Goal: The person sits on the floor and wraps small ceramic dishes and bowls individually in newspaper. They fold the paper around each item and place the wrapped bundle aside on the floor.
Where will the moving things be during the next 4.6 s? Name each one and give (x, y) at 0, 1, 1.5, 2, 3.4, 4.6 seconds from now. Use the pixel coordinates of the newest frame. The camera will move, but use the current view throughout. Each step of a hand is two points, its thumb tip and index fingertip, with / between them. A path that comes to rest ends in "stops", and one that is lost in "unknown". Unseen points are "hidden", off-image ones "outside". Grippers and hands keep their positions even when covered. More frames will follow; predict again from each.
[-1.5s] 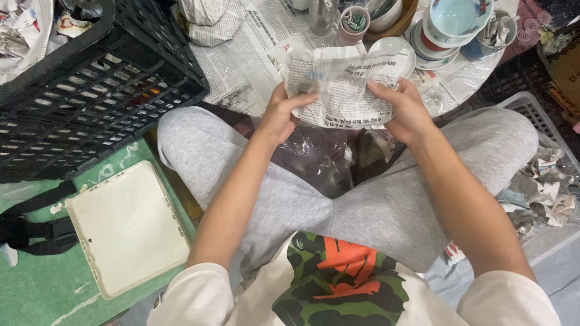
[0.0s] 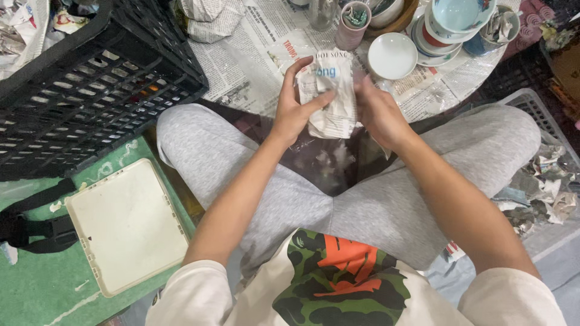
newspaper sheet with black headline: (328, 94) (334, 134) (332, 112) (338, 121) (344, 110) (404, 54)
left hand: (333, 98)/(314, 60) (321, 104)/(337, 84) (333, 118)/(335, 108) (328, 117)/(334, 102) (333, 123)/(339, 91) (263, 141)/(265, 130)
right hand: (362, 84)/(339, 88) (361, 121)/(352, 125) (346, 124)/(346, 97) (349, 117)/(346, 101) (358, 98)/(350, 92) (395, 65)/(397, 62)

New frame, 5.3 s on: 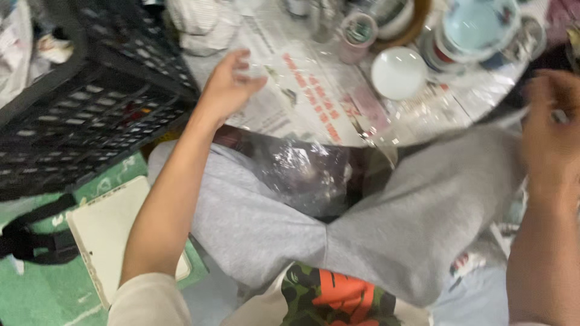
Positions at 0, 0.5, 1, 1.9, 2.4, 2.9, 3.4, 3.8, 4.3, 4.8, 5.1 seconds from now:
torn newspaper wrapping with blue lettering: hidden hidden hidden (381, 72) (363, 95) (371, 88) (394, 54) (373, 84) (354, 85) (339, 106) (333, 109)
right hand: (531, 98)/(530, 90) (342, 163)/(338, 144) (341, 161)/(336, 145) (386, 83)/(386, 69) (372, 96)/(366, 89) (388, 90)/(380, 93) (422, 58)/(409, 60) (397, 84)/(390, 72) (397, 84)/(388, 84) (386, 81)/(378, 72) (386, 77)/(377, 68)

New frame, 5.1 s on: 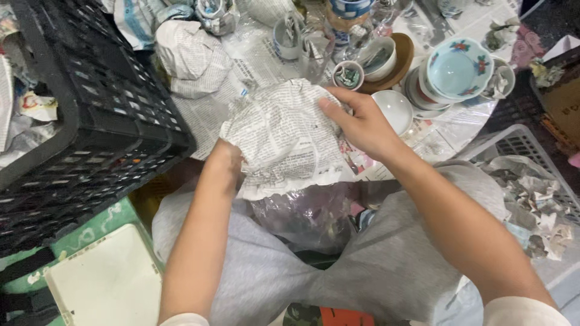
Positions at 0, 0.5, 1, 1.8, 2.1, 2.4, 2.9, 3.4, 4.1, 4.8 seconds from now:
torn newspaper wrapping with blue lettering: (285, 136) (295, 123) (274, 120) (320, 94) (343, 93) (387, 67) (372, 75) (342, 112) (297, 121) (316, 132)
small white ceramic dish: hidden hidden hidden (278, 138) (273, 125) (291, 135) (297, 132) hidden hidden hidden
left hand: (267, 109)/(281, 103) (269, 112)/(270, 92) (253, 107)/(256, 99) (268, 132)/(276, 103) (261, 121)/(265, 96) (282, 127)/(290, 107) (290, 116)/(288, 109) (282, 87)/(284, 90) (268, 104)/(276, 85) (244, 126)/(258, 117)
right hand: (323, 102)/(315, 95) (339, 93)/(333, 89) (316, 164)/(291, 140) (347, 89)/(354, 75) (376, 76)/(379, 64) (431, 44)/(429, 46) (416, 47)/(413, 45) (367, 80)/(364, 73) (343, 125)/(332, 93) (372, 97)/(371, 90)

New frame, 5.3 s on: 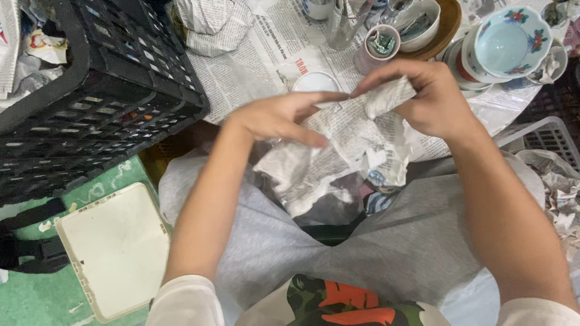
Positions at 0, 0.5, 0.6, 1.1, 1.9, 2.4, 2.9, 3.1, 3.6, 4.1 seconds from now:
torn newspaper wrapping with blue lettering: (337, 149) (343, 86) (340, 80) (342, 79) (345, 121) (350, 83) (343, 77) (343, 86) (338, 107) (345, 113)
left hand: (324, 142)/(347, 93) (328, 92)/(330, 76) (324, 82)/(325, 63) (326, 85)/(331, 68) (296, 126)/(324, 85) (323, 92)/(328, 73) (313, 78)/(322, 53) (315, 86)/(328, 72) (278, 121)/(323, 110) (330, 137)/(350, 117)
right hand: (387, 111)/(366, 83) (383, 79)/(392, 20) (374, 89)/(393, 18) (361, 101)/(358, 65) (377, 113)/(378, 107) (385, 83)/(378, 74) (357, 94)/(374, 52) (367, 95)/(366, 64) (393, 100)/(376, 96) (375, 94)/(365, 89)

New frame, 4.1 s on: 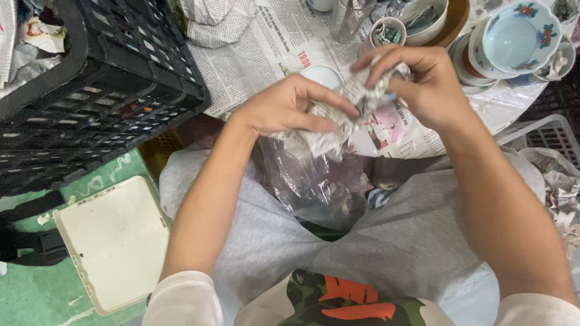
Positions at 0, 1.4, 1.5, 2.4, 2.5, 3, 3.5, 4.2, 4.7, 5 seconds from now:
torn newspaper wrapping with blue lettering: (349, 107) (329, 73) (330, 71) (340, 71) (341, 76) (307, 83) (285, 70) (391, 1) hidden hidden
left hand: (333, 132)/(354, 111) (337, 83)/(331, 30) (336, 81)/(330, 27) (325, 83)/(334, 52) (324, 84)/(335, 60) (286, 97)/(281, 74) (243, 175)/(226, 143) (261, 156)/(255, 137) (280, 137)/(279, 115) (272, 91)/(267, 64)
right hand: (380, 88)/(370, 83) (342, 82)/(347, 67) (343, 80)/(347, 65) (355, 81)/(355, 51) (356, 89)/(351, 60) (331, 98)/(302, 86) (312, 85)/(303, 76) (390, 14)/(381, 6) (406, 45)/(418, 52) (509, 19)/(508, 12)

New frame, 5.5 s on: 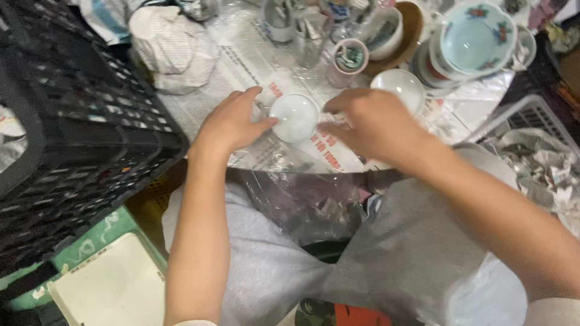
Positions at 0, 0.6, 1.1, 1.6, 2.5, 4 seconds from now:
small white ceramic dish: (294, 118) (296, 138) (312, 141) (394, 133) (397, 126) (394, 118)
left hand: (273, 122)/(256, 86) (252, 99)/(227, 73) (297, 127)/(300, 120) (358, 140)/(367, 124) (314, 104)/(318, 92) (191, 48)/(140, 28)
right hand: (327, 128)/(332, 110) (309, 167)/(292, 122) (321, 175)/(317, 118) (373, 165)/(403, 119) (362, 151)/(385, 110) (327, 310)/(312, 282)

